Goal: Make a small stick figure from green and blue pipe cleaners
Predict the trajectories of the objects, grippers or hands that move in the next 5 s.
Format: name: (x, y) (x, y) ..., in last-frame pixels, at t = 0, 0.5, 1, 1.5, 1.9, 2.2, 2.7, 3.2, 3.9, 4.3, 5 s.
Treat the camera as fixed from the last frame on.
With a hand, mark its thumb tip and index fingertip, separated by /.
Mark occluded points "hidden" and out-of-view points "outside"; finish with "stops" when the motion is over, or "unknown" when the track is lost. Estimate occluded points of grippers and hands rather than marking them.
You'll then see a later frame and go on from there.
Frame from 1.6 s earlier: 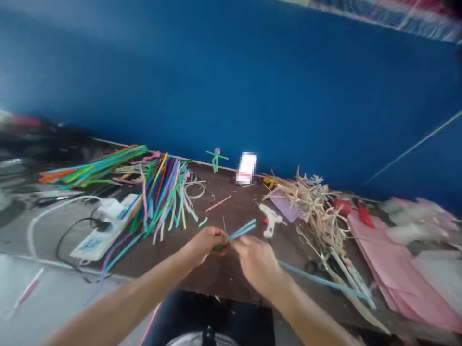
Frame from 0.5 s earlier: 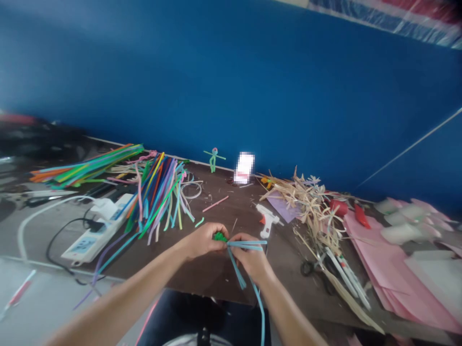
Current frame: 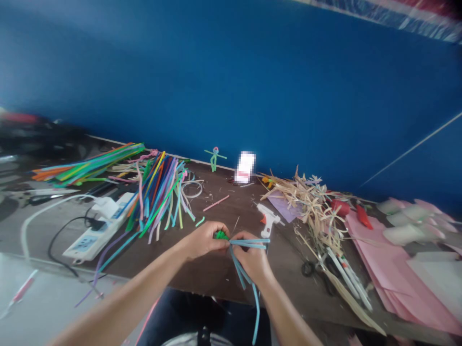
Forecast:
left hand: (230, 245)/(228, 241) (235, 242)/(234, 235) (238, 242)/(235, 241) (238, 237)/(234, 239) (237, 240)/(235, 244) (236, 247)/(231, 250) (228, 243)/(223, 247) (231, 236)/(228, 241) (227, 238)/(226, 242) (233, 248)/(231, 249) (230, 247)/(227, 252)
right hand: (235, 245)/(231, 246) (239, 244)/(236, 246) (240, 241)/(239, 244) (240, 241)/(240, 244) (238, 245)/(239, 244) (239, 244)/(238, 246) (238, 244)/(235, 249) (237, 250)/(227, 238) (240, 247)/(230, 242) (235, 250)/(236, 259) (231, 252)/(236, 253)

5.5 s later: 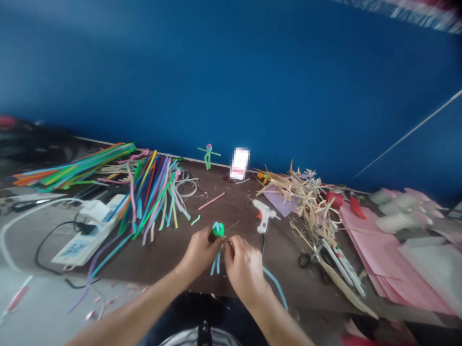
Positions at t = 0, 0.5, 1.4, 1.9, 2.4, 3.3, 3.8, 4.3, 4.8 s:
right hand: (230, 246)/(227, 247) (230, 251)/(222, 241) (231, 243)/(225, 247) (226, 252)/(222, 257) (242, 236)/(239, 242) (230, 244)/(229, 248) (230, 243)/(229, 250) (230, 245)/(229, 251) (236, 239)/(234, 241)

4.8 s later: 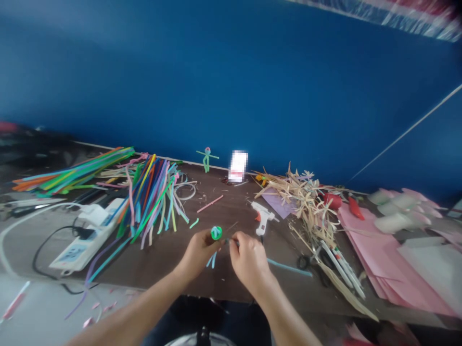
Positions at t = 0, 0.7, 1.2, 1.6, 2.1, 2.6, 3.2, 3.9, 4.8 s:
green and blue pipe cleaner figure: (219, 239) (220, 232) (222, 240) (217, 233) (219, 229) (220, 232) (221, 230) (231, 222) (229, 240)
left hand: (225, 240)/(220, 243) (222, 232)/(220, 235) (226, 243)/(223, 245) (221, 230)/(218, 234) (222, 230)/(219, 232) (223, 231)/(219, 235) (225, 231)/(225, 233) (231, 227)/(233, 224) (231, 243)/(233, 243)
right hand: (234, 241)/(232, 244) (228, 246)/(222, 250) (236, 239)/(235, 243) (231, 248)/(224, 242) (228, 247)/(222, 240) (227, 238)/(228, 234) (230, 230)/(228, 233) (234, 225)/(236, 234) (238, 249)/(239, 255)

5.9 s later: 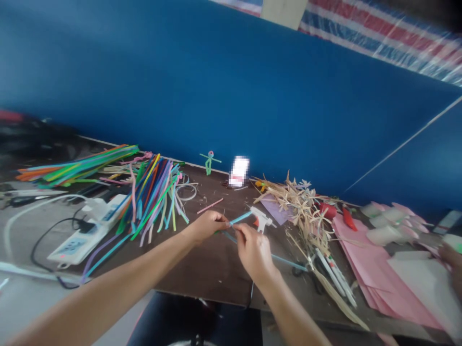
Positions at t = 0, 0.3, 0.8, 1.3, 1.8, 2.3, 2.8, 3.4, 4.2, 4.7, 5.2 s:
green and blue pipe cleaner figure: (228, 226) (227, 229) (223, 252) (225, 239) (220, 234) (223, 231) (224, 230) (226, 242) (224, 223) (221, 231) (225, 234)
left hand: (232, 225)/(230, 229) (233, 229)/(229, 232) (223, 255)/(226, 257) (226, 241)/(225, 243) (226, 234)/(224, 235) (229, 230)/(227, 233) (231, 230)/(229, 233) (228, 246)/(229, 246) (231, 219)/(228, 225) (227, 234)/(225, 235) (224, 238)/(226, 240)
right hand: (240, 232)/(232, 228) (239, 233)/(235, 235) (239, 255)/(236, 257) (237, 236)/(235, 238) (240, 242)/(233, 239) (234, 231)/(233, 230) (231, 229)/(231, 228) (235, 241)/(233, 246) (237, 227)/(229, 222) (233, 237)/(233, 243) (239, 226)/(237, 229)

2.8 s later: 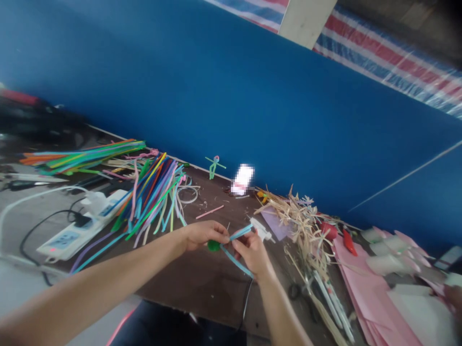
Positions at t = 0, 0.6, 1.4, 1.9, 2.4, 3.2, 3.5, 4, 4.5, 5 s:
green and blue pipe cleaner figure: (224, 241) (224, 255) (224, 233) (221, 242) (224, 245) (222, 230) (222, 233) (226, 233) (223, 239) (235, 234)
left hand: (232, 243)/(229, 245) (226, 260)/(228, 260) (233, 230)/(228, 236) (227, 246)/(225, 247) (223, 249)/(224, 252) (229, 230)/(226, 233) (230, 233)/(227, 235) (231, 233)/(229, 235) (232, 238)/(228, 241) (236, 233)/(235, 232)
right hand: (232, 241)/(232, 240) (234, 255)/(231, 259) (238, 239)/(230, 232) (233, 250)/(231, 256) (239, 238)/(237, 241) (238, 237)/(233, 237) (234, 237)/(230, 231) (234, 231)/(232, 233) (234, 239)/(232, 240) (237, 232)/(239, 237)

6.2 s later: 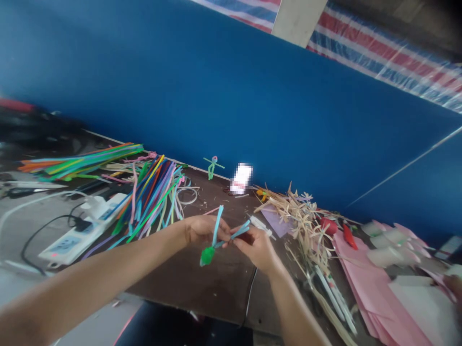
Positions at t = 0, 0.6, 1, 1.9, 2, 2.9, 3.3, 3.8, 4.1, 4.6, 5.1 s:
green and blue pipe cleaner figure: (221, 242) (231, 226) (236, 216) (230, 230) (230, 233) (228, 221) (227, 225) (230, 232) (227, 227) (226, 226) (226, 245)
left hand: (230, 240)/(229, 242) (212, 203)/(213, 209) (236, 220)/(237, 218) (233, 235)/(233, 236) (230, 239)/(231, 242) (231, 221)/(228, 227) (231, 230)/(229, 233) (224, 236)/(221, 238) (223, 226)/(224, 229) (231, 228)/(230, 232) (217, 251)/(222, 254)
right hand: (234, 239)/(230, 233) (244, 224)/(246, 229) (238, 217)/(239, 220) (238, 236)/(235, 240) (239, 238)/(237, 245) (240, 228)/(234, 225) (236, 229)/(233, 236) (237, 234)/(236, 235) (238, 232)/(233, 236) (240, 231)/(234, 231) (238, 243)/(231, 244)

